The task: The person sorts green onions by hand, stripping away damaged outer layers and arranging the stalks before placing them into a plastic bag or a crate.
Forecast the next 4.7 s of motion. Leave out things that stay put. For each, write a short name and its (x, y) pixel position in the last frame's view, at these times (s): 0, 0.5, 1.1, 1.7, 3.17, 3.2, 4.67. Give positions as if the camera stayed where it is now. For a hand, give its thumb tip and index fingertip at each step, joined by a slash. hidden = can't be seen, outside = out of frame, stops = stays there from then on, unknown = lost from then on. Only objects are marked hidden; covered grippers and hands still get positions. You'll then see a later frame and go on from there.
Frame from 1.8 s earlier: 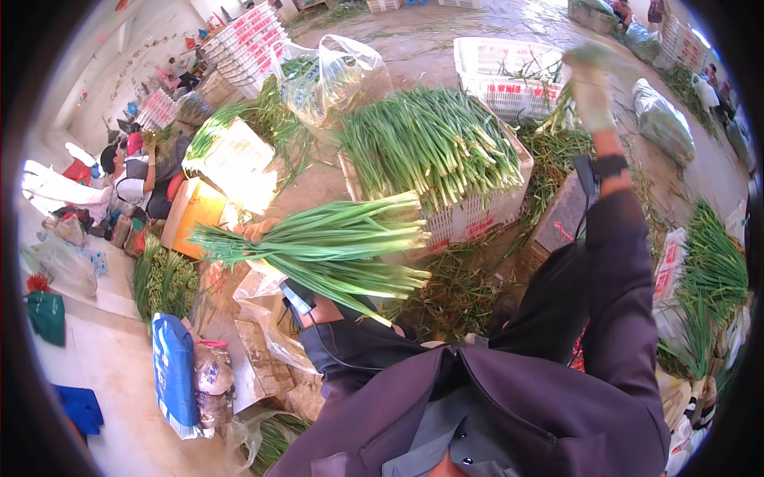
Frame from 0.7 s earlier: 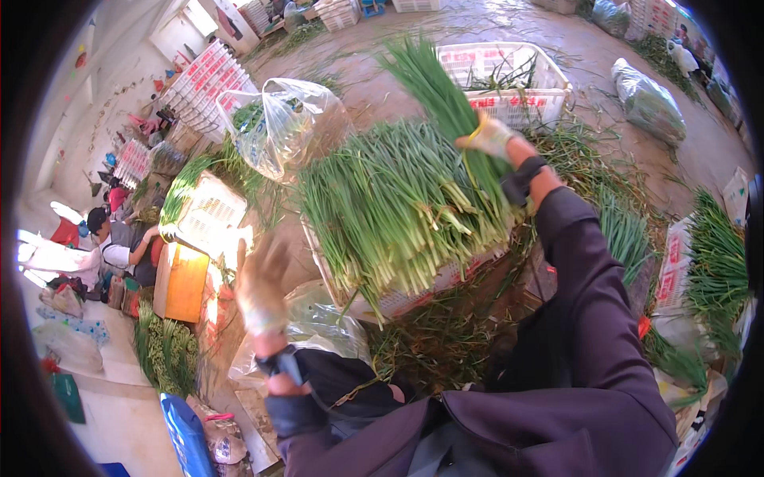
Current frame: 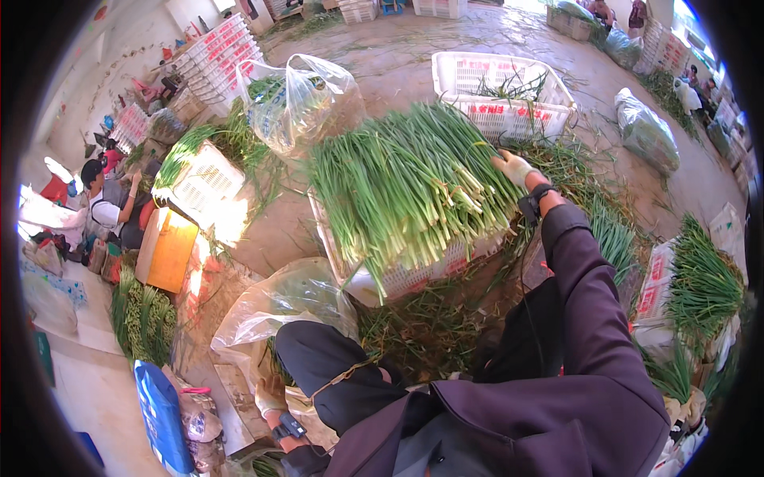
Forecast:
bunch of green onions: hidden hidden hidden hidden (256, 372) (256, 371) (208, 383)
large clear plastic bag: (281, 312) (275, 318) (267, 343) (246, 353) stops
left hand: (256, 380)/(262, 375) (274, 386)/(278, 377) (287, 395)/(282, 391) (343, 379)/(317, 379) (260, 382)/(269, 378) (258, 381)/(268, 376) (180, 378)/(184, 356)
right hand: (491, 160)/(500, 149) (472, 170)/(482, 149) (505, 142)/(510, 129) (490, 175)/(486, 154) (264, 377)/(284, 361) (265, 376)/(287, 360) (275, 404)/(244, 366)

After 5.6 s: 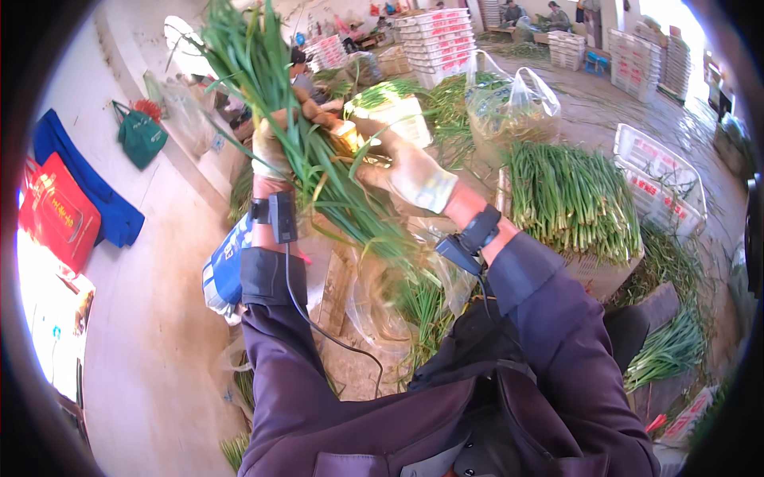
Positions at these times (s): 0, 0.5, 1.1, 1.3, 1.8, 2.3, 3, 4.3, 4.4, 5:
bunch of green onions: (308, 149) (400, 129) (461, 139) (442, 166) (455, 180) (450, 186) (439, 206) (430, 194) (436, 190) (441, 190)
handful of onion scraps: hidden hidden hidden hidden hidden hidden (536, 280) (558, 235) (531, 228) (543, 254)
left hand: (288, 114)/(301, 93) (335, 52)/(347, 47) (420, 101)/(436, 97) (434, 145)/(445, 143) (435, 145)/(450, 148) (492, 184)/(495, 184) (408, 165)/(419, 168) (374, 154)/(389, 155) (393, 153)/(408, 155) (369, 163)/(389, 157)
right hand: (357, 168)/(351, 140) (534, 264)/(523, 259) (519, 229)/(524, 209) (509, 221)/(505, 206) (582, 254)/(579, 246) (520, 231)/(518, 231) (540, 266)/(540, 263) (536, 243)/(539, 235) (516, 234)/(527, 224) (537, 249)/(533, 238)

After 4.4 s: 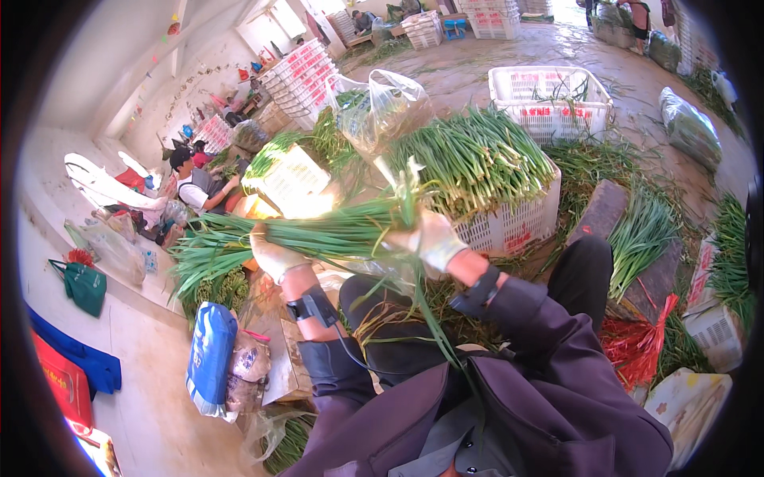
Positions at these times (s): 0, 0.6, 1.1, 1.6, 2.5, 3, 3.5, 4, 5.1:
bunch of green onions: (304, 235) (315, 231) (288, 246) (314, 245) (324, 230) (322, 245) (318, 255) (330, 259) (331, 263)
handful of onion scraps: (409, 221) (437, 235) (443, 232) (428, 237) (375, 262) (447, 193) (475, 196) (404, 235) (399, 239)
left hand: (257, 224)/(270, 218) (245, 240)/(258, 227) (244, 247)/(256, 236) (271, 238)/(283, 232) (261, 255)/(269, 243) (258, 263)/(266, 250) (246, 264)/(252, 259) (279, 245)/(277, 238) (289, 256)/(282, 239)
right hand: (394, 234)/(406, 218) (427, 235)/(421, 227) (425, 232)/(421, 229) (414, 222)/(407, 221) (363, 236)/(352, 239) (429, 180)/(425, 184) (463, 183)/(458, 189) (395, 259)/(388, 253) (390, 261)/(390, 247)

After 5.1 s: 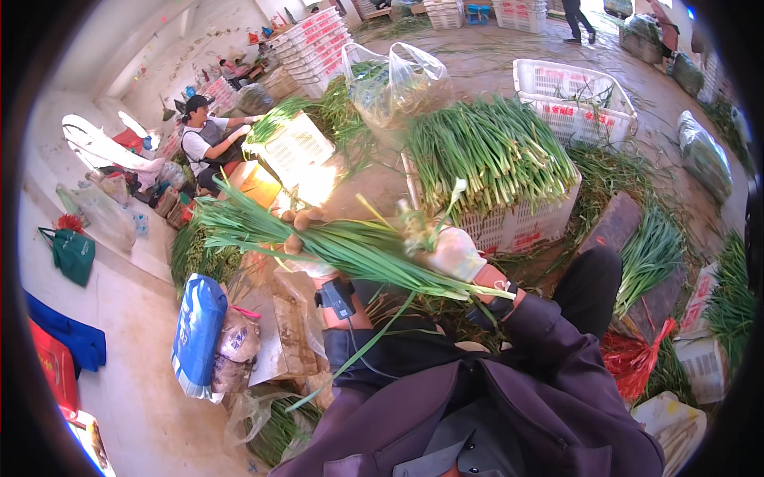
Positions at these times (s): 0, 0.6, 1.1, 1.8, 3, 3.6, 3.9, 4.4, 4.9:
bunch of green onions: (340, 248) (346, 247) (340, 246) (343, 233) (443, 147) (430, 165) (430, 165) (430, 165) (423, 155)
handful of onion scraps: (420, 229) (414, 255) (435, 244) (530, 233) hidden hidden hidden hidden hidden
left hand: (295, 238)/(287, 218) (287, 219)/(287, 206) (276, 215)/(281, 212) (276, 222)/(280, 215) (456, 143)/(433, 142) (362, 165)/(366, 165) (350, 269)/(352, 266) (385, 164)/(389, 161) (415, 155)/(411, 160)
right hand: (408, 253)/(408, 236) (407, 277)/(398, 263) (427, 277)/(417, 274) (513, 233)/(513, 222) (617, 181)/(619, 162) (510, 229)/(499, 216) (477, 264)/(465, 250) (423, 139)/(419, 137) (425, 159)/(425, 159)

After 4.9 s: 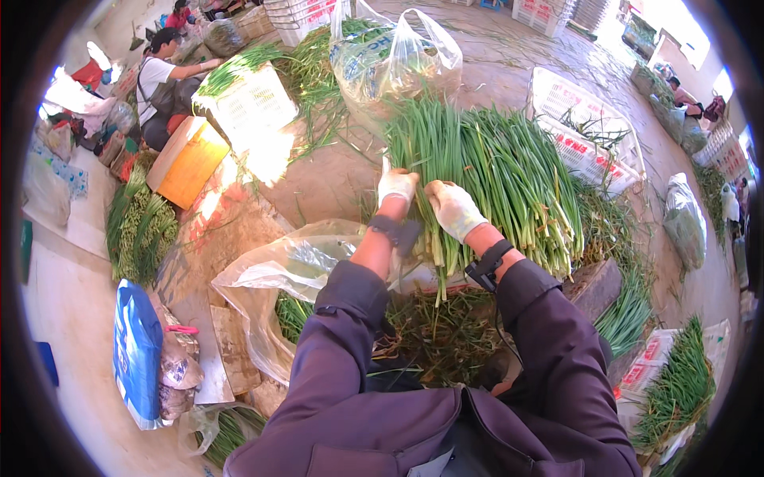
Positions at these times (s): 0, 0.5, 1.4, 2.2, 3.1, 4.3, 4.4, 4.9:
bunch of green onions: (427, 179) (434, 179) (444, 189) (433, 193) hidden hidden hidden hidden
bunch of green onions: hidden hidden hidden hidden (297, 328) (281, 341) (272, 355) (311, 350)
large clear plastic bag: (286, 280) (286, 280) (286, 280) (300, 308) (269, 322) stops
loose yellow onion leaves: (371, 368) (371, 368) (371, 368) (371, 368) (356, 356) hidden hidden hidden
left hand: (416, 174)/(407, 174) (429, 171)/(417, 170) (466, 192)/(462, 164) (293, 345)/(291, 342) (312, 338)/(302, 330) (292, 345)/(289, 339) (283, 358)/(285, 349) (331, 396)/(334, 360)
right hand: (433, 195)/(432, 192) (431, 199)/(440, 170) (527, 307)/(524, 332) (599, 247)/(610, 228) (376, 366)/(367, 332) (472, 352)/(470, 330) (450, 350)/(447, 335) (300, 294)/(301, 266)

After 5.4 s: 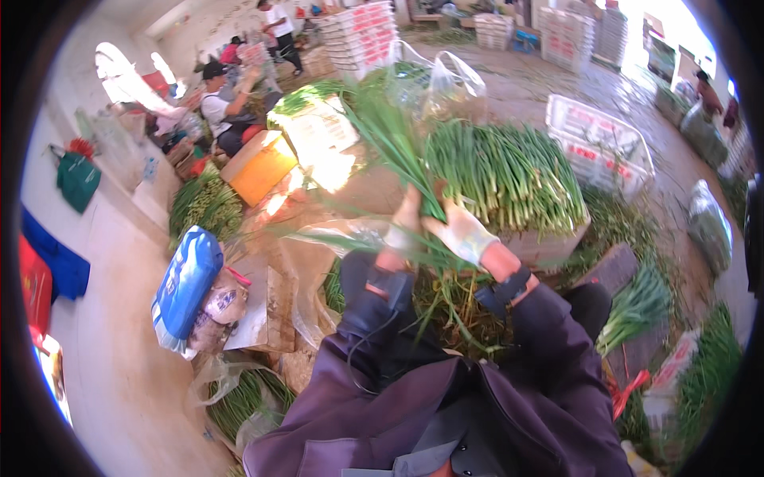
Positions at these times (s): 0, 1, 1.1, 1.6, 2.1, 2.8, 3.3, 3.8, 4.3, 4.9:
bunch of green onions: (415, 185) (369, 193) (376, 202) (389, 195) (364, 207) (371, 188) (486, 133) (457, 171) hidden hidden
handful of onion scraps: hidden hidden hidden (472, 243) (523, 238) (673, 189) hidden hidden hidden hidden
left hand: (415, 183)/(434, 174) (360, 159)/(365, 165) (347, 168)/(352, 175) (347, 176)/(354, 179) (315, 186)/(324, 189) (334, 168)/(341, 177) (501, 120)/(481, 120) (437, 156)/(432, 148) (371, 278)/(361, 275) (386, 262)/(361, 247)
right hand: (430, 221)/(438, 206) (470, 273)/(469, 262) (488, 276)/(490, 265) (454, 223)/(448, 220) (503, 229)/(500, 231) (667, 204)/(685, 191) (640, 246)/(656, 226) (582, 255)/(579, 246) (495, 276)/(490, 262) (493, 280)/(491, 269)

